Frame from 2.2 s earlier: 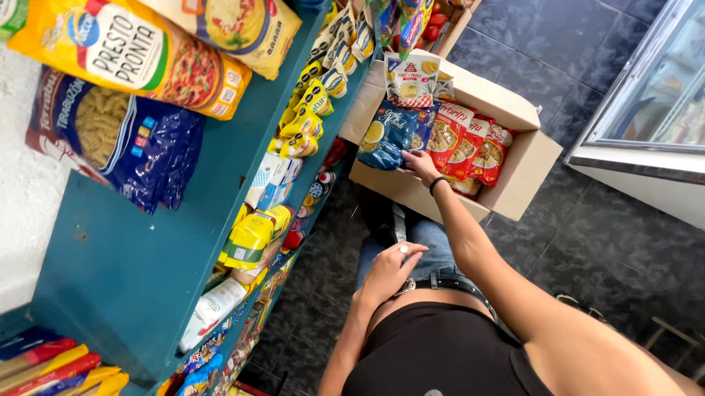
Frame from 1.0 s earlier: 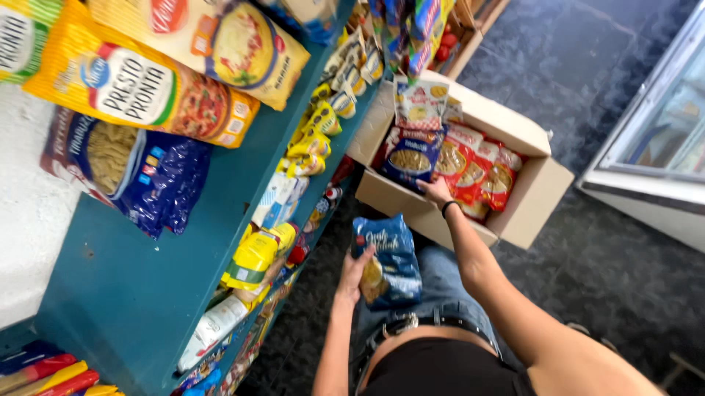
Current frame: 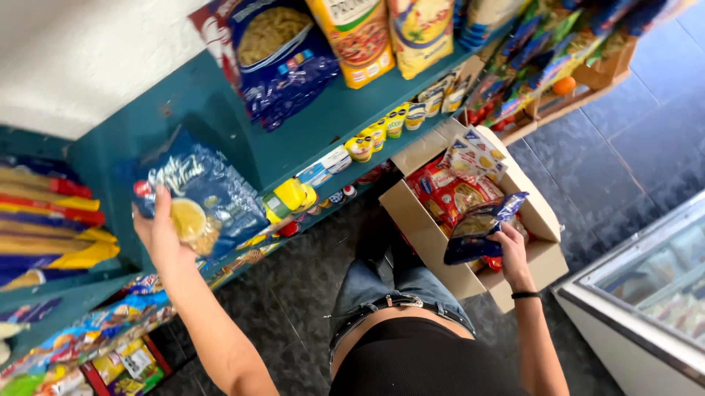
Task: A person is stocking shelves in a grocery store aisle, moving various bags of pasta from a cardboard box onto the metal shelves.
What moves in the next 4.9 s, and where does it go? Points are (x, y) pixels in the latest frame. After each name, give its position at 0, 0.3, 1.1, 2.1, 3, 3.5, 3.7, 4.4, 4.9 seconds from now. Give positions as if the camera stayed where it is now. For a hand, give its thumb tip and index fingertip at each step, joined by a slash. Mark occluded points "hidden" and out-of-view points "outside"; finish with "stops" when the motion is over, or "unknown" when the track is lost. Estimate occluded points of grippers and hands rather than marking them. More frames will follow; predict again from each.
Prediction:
teal Gusto Aldente pasta bag: (202, 198) (164, 183) stops
dark blue Terrabusi pasta bag: (483, 229) (419, 221) (371, 234) (346, 248) outside hidden hidden hidden hidden
left hand: (159, 183)/(132, 203) (130, 164)/(106, 174) (305, 270)/(309, 263) (321, 284)/(310, 243) outside unknown
right hand: (488, 239)/(487, 233) (436, 249)/(437, 239) (401, 259)/(392, 210) (355, 234)/(352, 232) (415, 252)/(410, 251) (431, 240)/(424, 240) (427, 237)/(421, 238) (423, 237)/(419, 234) (421, 239)/(418, 236)

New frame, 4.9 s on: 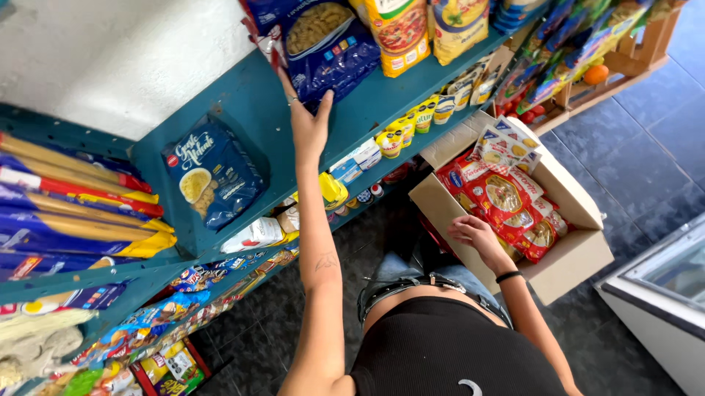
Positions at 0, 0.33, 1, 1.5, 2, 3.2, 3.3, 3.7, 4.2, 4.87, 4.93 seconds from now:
teal Gusto Aldente pasta bag: (214, 174) (214, 174) (214, 174) (214, 174) (214, 174) (213, 158) (252, 163) (383, 214) (381, 225) (248, 201) (224, 206)
red Favorita pasta bag: (501, 194) (501, 194) (520, 187) (528, 179) (465, 227) (208, 265) (196, 251) (222, 140) (246, 98) (241, 106) (241, 106)
left hand: (334, 84)/(280, 65) (310, 128)/(302, 111) (475, 252)/(480, 257) (468, 238)/(473, 240) (427, 198)/(445, 211) (158, 287)/(154, 282) (140, 271)/(138, 265) (155, 122)/(171, 121) (220, 87)/(186, 75) (233, 268)/(223, 247) (240, 280)/(219, 263)
right hand: (454, 224)/(451, 222) (471, 249)/(468, 247) (511, 209)/(513, 216) (526, 194)/(525, 195) (495, 249)/(498, 246) (216, 178)/(234, 160) (239, 178)/(254, 161) (378, 223)/(389, 217) (393, 237)/(413, 237) (253, 206)/(263, 205) (226, 209)/(232, 204)

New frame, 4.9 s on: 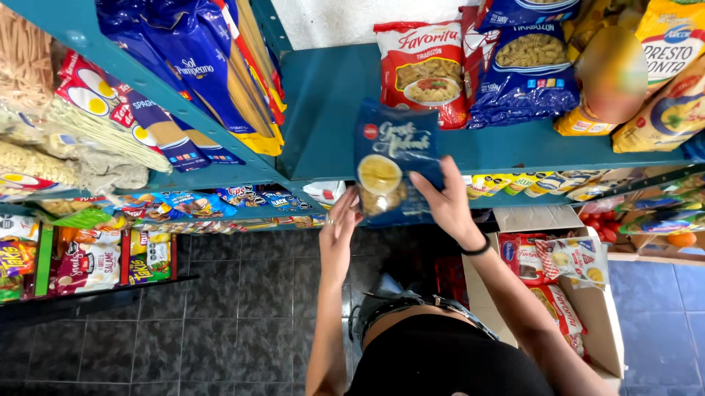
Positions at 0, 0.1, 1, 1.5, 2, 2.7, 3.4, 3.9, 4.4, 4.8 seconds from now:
teal Gusto Aldente pasta bag: (397, 163) (371, 153) (308, 127) stops
red Favorita pasta bag: (554, 308) (554, 308) (554, 308) (554, 308) (554, 308) (538, 315) (529, 285) (494, 256) (443, 173) (418, 52)
left hand: (354, 212)/(350, 188) (348, 226)/(336, 200) unknown
right hand: (412, 171)/(423, 176) (385, 159)/(393, 157) (479, 245)/(470, 234) (528, 293)/(527, 285) (528, 331)/(527, 326) (528, 329)/(529, 332) (595, 348)/(591, 348) (499, 272)/(511, 256) (476, 151)/(488, 145) outside

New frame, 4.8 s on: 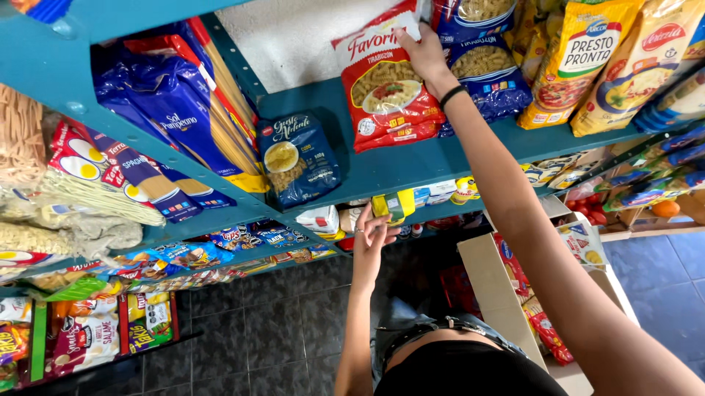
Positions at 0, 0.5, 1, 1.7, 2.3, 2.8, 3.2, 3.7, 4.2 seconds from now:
red Favorita pasta bag: (386, 81) (384, 88) (386, 91) (398, 102) stops
red Favorita pasta bag: (548, 330) (548, 330) (548, 330) (548, 330) (567, 344) (599, 315) (532, 264) (515, 247) (459, 239)
left hand: (384, 226)/(372, 204) (383, 226)/(386, 215) (420, 231)/(425, 220) (562, 305)/(567, 309) (575, 327)/(576, 332) (562, 310)/(562, 315) (516, 230)/(519, 244) (517, 265)/(505, 224) (444, 216)/(443, 220)
right hand: (396, 31)/(403, 28) (366, 79)/(372, 56) (413, 120)/(405, 103) (561, 370)/(560, 364) (578, 361)/(570, 360) (610, 323)/(610, 321) (578, 308)/(584, 297) (515, 277)/(523, 232) (506, 237)/(495, 227)

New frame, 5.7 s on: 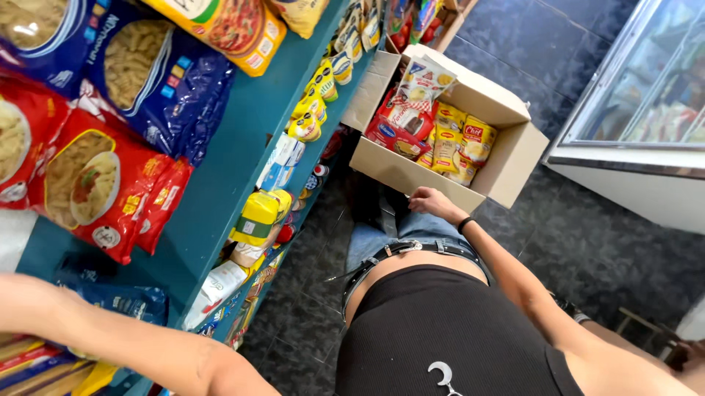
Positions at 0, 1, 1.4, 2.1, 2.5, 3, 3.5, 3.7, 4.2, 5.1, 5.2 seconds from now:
white mashed potato pouch: (424, 84) (431, 80) (440, 91) (493, 125) stops
red packet with blue logo: (392, 136) (392, 136) (392, 136) (392, 136) (389, 136) (454, 151) (464, 140) stops
red and white Favorita chocolate mix bag: (407, 118) (407, 118) (407, 118) (407, 118) (407, 118) (407, 118) (403, 109) (405, 112) (400, 114) (390, 182) (375, 187)
left hand: (5, 261)/outside (421, 190)/(427, 190) (420, 192)/(426, 192) (424, 194)/(430, 194) (413, 196)/(420, 197) (416, 199)/(421, 199) (413, 201)/(420, 203) (411, 201)/(418, 204) (412, 202)/(419, 204) (363, 193)/(354, 183) (345, 202)/(339, 194)
right hand: (410, 202)/(408, 202) (456, 87)/(461, 63) (451, 95)/(455, 95) (424, 128)/(423, 121) (406, 133)/(405, 127) (456, 148)/(461, 139) (413, 116)/(418, 100) (400, 111)/(413, 93) (387, 97)/(396, 91) (393, 170)/(401, 173) (381, 180)/(390, 182)

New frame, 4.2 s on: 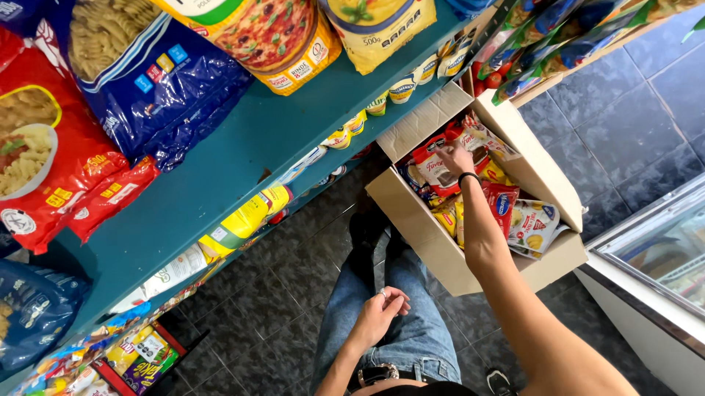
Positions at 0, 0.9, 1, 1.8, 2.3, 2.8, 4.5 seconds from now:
red and white Favorita chocolate mix bag: (441, 163) (394, 252) (375, 255) (287, 259) (123, 231) (129, 220) (1, 25)
left hand: (400, 297)/(407, 302) (348, 281)/(342, 263) (318, 293)/(316, 283) (159, 369)/(166, 348) outside outside outside
right hand: (434, 146)/(446, 142) (391, 276)/(398, 282) (370, 289)/(380, 295) (231, 321)/(240, 323) outside outside outside

